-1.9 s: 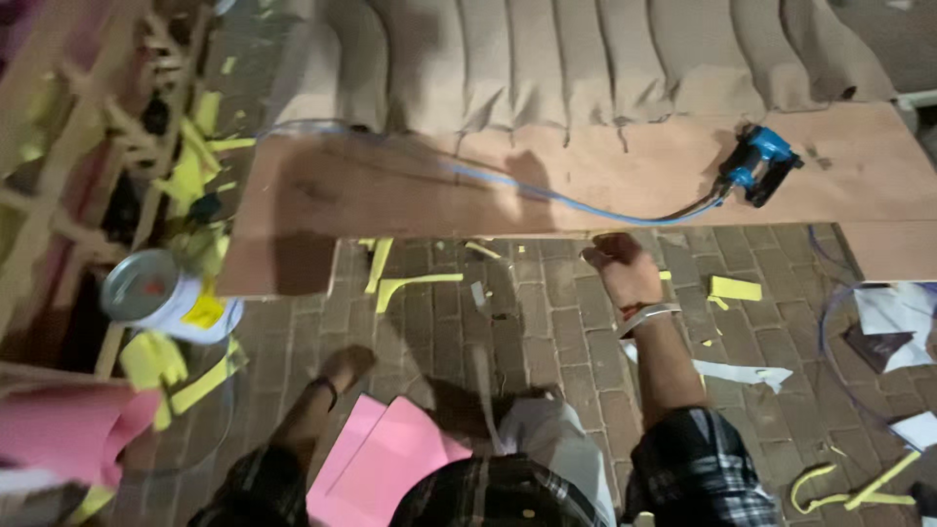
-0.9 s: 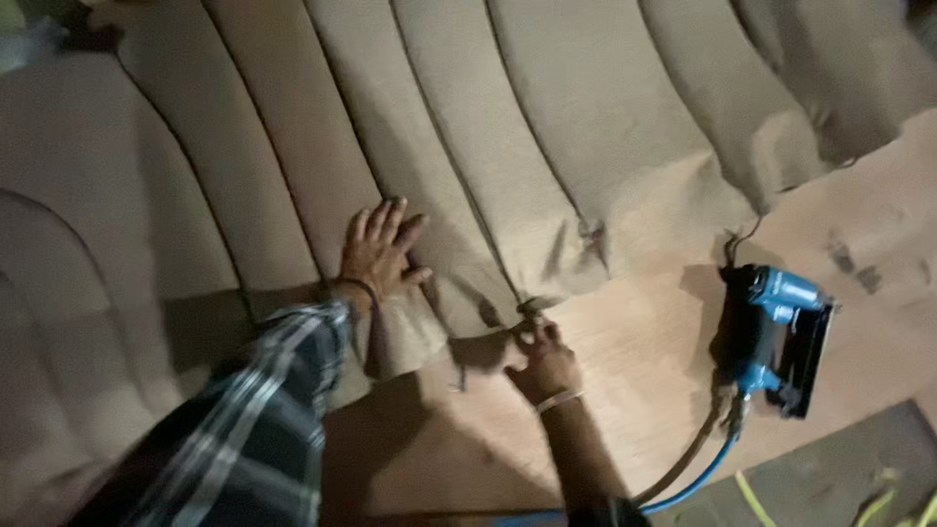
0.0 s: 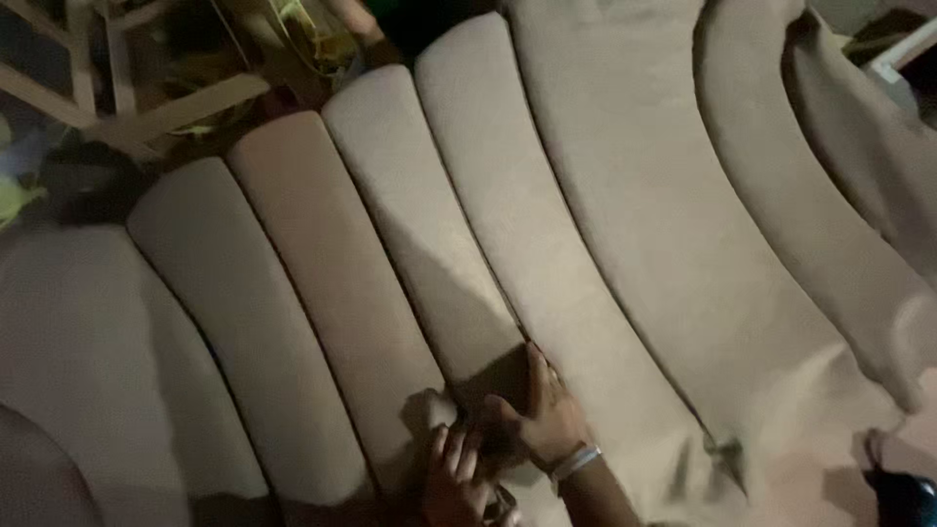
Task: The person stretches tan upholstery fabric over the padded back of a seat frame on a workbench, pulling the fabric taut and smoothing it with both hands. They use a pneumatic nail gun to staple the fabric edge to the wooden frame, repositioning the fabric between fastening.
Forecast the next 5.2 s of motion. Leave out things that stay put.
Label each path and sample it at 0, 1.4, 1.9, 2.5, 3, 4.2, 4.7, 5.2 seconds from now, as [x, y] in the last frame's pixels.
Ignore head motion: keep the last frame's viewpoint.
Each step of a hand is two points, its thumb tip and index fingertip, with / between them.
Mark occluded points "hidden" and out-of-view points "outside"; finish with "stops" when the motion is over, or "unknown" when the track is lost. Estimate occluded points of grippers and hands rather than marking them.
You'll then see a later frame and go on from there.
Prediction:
tan upholstery fabric: [454, 285] [453, 307] [463, 340] [462, 313] [454, 317] [469, 327] [470, 327] [467, 321]
left hand: [507, 477]/[483, 454] [458, 177]/[453, 183] [454, 179]/[448, 184] [456, 192]/[457, 167] [504, 234]/[499, 198] [671, 496]/[705, 491] [689, 483]/[706, 473] [678, 494]/[699, 480]
right hand: [494, 397]/[536, 343] [428, 230]/[466, 195] [473, 360]/[517, 314] [445, 285]/[474, 251] [520, 487]/[547, 433] [698, 483]/[732, 489] [725, 511]/[742, 519] [705, 498]/[706, 497]

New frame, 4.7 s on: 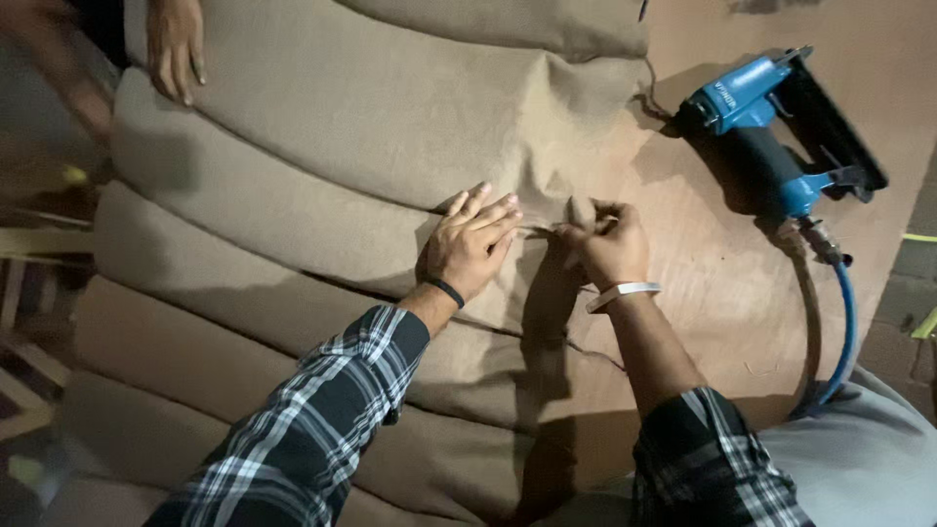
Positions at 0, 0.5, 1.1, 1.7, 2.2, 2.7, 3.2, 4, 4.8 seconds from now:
blue pneumatic staple gun: [776, 138] [776, 138] [776, 138] [770, 114] [620, 197] [602, 209] [611, 215] [693, 128] [684, 140]
tan upholstery fabric: [337, 278] [333, 275] [336, 284] [308, 275] [307, 265] [313, 270] [311, 266] [310, 261] [309, 252]
left hand: [512, 234]/[519, 215] [515, 247]/[524, 224] [532, 285]/[551, 224] [536, 277]/[549, 219] [533, 249]/[555, 213] [527, 238]/[561, 218] [532, 237]/[562, 214] [546, 266]/[556, 213] [342, 172]/[345, 161]
right hand: [562, 225]/[592, 217] [550, 230]/[559, 227] [566, 232]/[574, 226] [716, 156]/[787, 91] [645, 232]/[676, 218] [607, 237]/[639, 234] [626, 236]/[651, 236] [672, 174]/[685, 106] [448, 243]/[439, 198]

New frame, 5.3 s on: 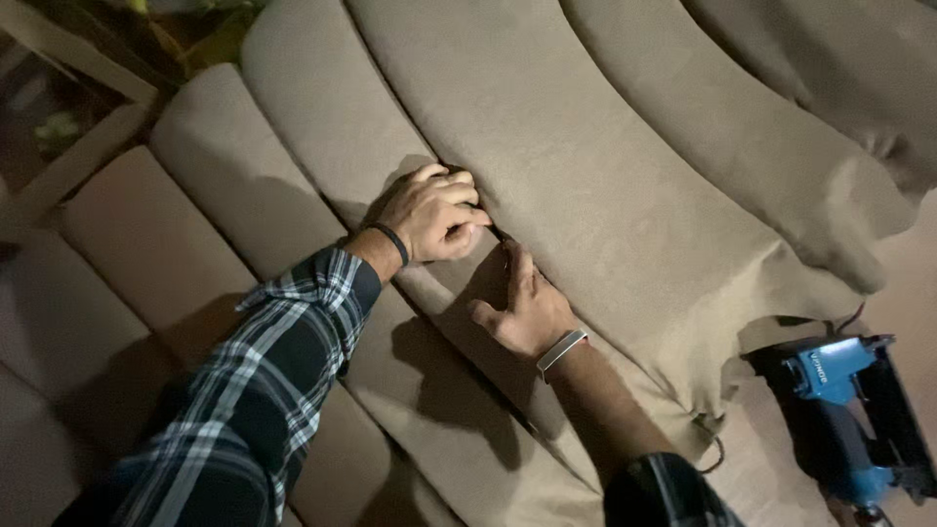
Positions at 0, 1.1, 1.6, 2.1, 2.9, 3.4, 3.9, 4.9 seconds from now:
tan upholstery fabric: [395, 293] [387, 272] [375, 324] [374, 306] [378, 306] [381, 306] [378, 307] [393, 326]
left hand: [467, 227]/[477, 220] [457, 183]/[452, 186] [491, 192]/[462, 144] [481, 204]/[446, 149] [486, 203]/[446, 150] [487, 207]/[449, 154] [486, 209]/[451, 159] [459, 210]/[444, 210]
right hand: [477, 311]/[519, 240] [486, 289]/[528, 237] [461, 247]/[513, 181] [483, 242]/[502, 202] [483, 244]/[504, 214] [488, 246]/[519, 211] [487, 251]/[523, 219] [466, 305]/[491, 260]

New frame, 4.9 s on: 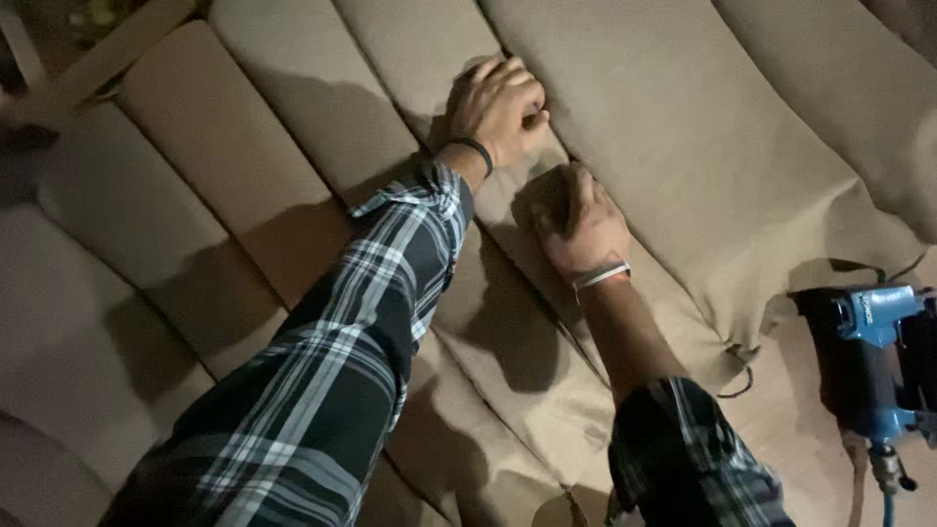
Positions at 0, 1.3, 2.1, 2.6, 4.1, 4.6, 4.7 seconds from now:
tan upholstery fabric: [461, 227] [444, 211] [444, 216] [441, 217] [433, 211] [421, 198] [419, 190]
left hand: [549, 107]/[532, 106] [516, 123]/[508, 117] [524, 122]/[516, 117] [523, 120]/[513, 121] [492, 118]/[492, 120] [441, 36]/[440, 35] [434, 18]/[432, 17]
right hand: [540, 213]/[573, 168] [516, 233]/[564, 177] [526, 236]/[575, 181] [523, 240]/[572, 183] [485, 230]/[544, 171] [496, 243]/[555, 191] [494, 241]/[550, 188]

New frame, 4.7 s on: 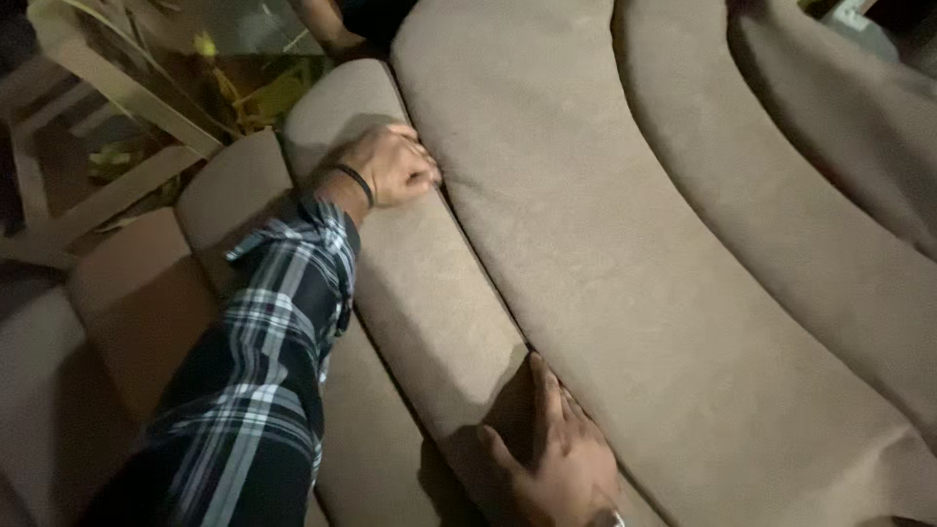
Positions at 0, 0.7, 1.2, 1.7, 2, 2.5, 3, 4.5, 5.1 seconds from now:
tan upholstery fabric: [403, 351] [410, 325] [403, 345] [426, 394] [427, 383] [418, 358] [410, 325] [440, 361] [426, 384]
left hand: [430, 178]/[429, 175] [417, 132]/[410, 128] [472, 282]/[484, 240] [479, 294]/[488, 251] [467, 234]/[467, 230] [436, 176]/[435, 178] [408, 111]/[402, 115] [491, 114]/[441, 66] [489, 256]/[460, 193]
right hand: [481, 425]/[546, 356] [445, 343]/[511, 293] [502, 354]/[529, 282] [521, 450]/[602, 394] [498, 418]/[567, 352] [514, 424]/[552, 360] [467, 391]/[540, 325] [470, 327]/[502, 257] [488, 370]/[516, 299]

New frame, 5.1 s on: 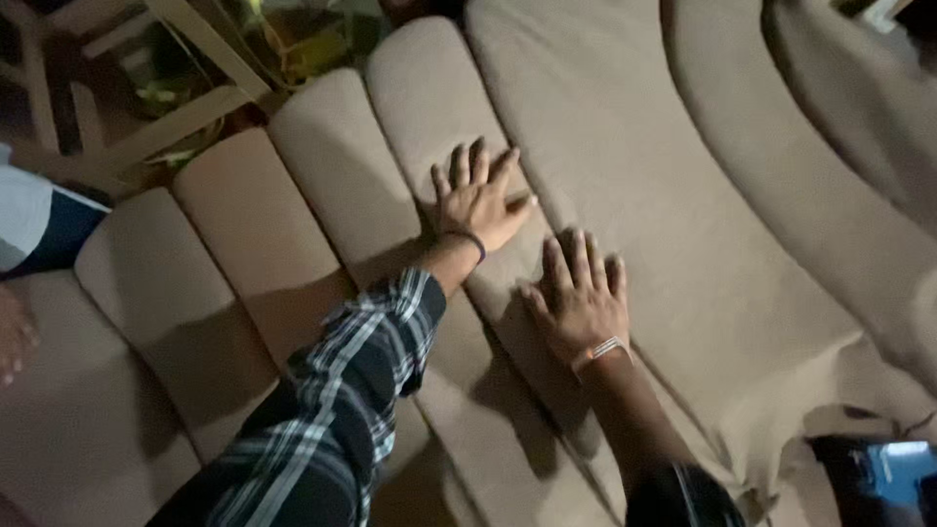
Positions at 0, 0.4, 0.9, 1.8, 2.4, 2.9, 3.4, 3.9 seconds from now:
tan upholstery fabric: [468, 300] [466, 300] [460, 340] [458, 329] [465, 337] [467, 336] [467, 328] [465, 324]
left hand: [529, 200]/[509, 146] [525, 190]/[506, 140] [553, 257]/[513, 206] [540, 276]/[505, 222] [540, 307]/[554, 277] [556, 304]/[547, 297] [554, 302]/[550, 293] [560, 301]/[555, 295]
right hand: [523, 290]/[550, 236] [515, 372]/[554, 312] [525, 341]/[562, 284] [520, 365]/[555, 309] [565, 380]/[606, 346] [554, 377]/[597, 344] [562, 382]/[602, 346] [565, 377]/[612, 345]

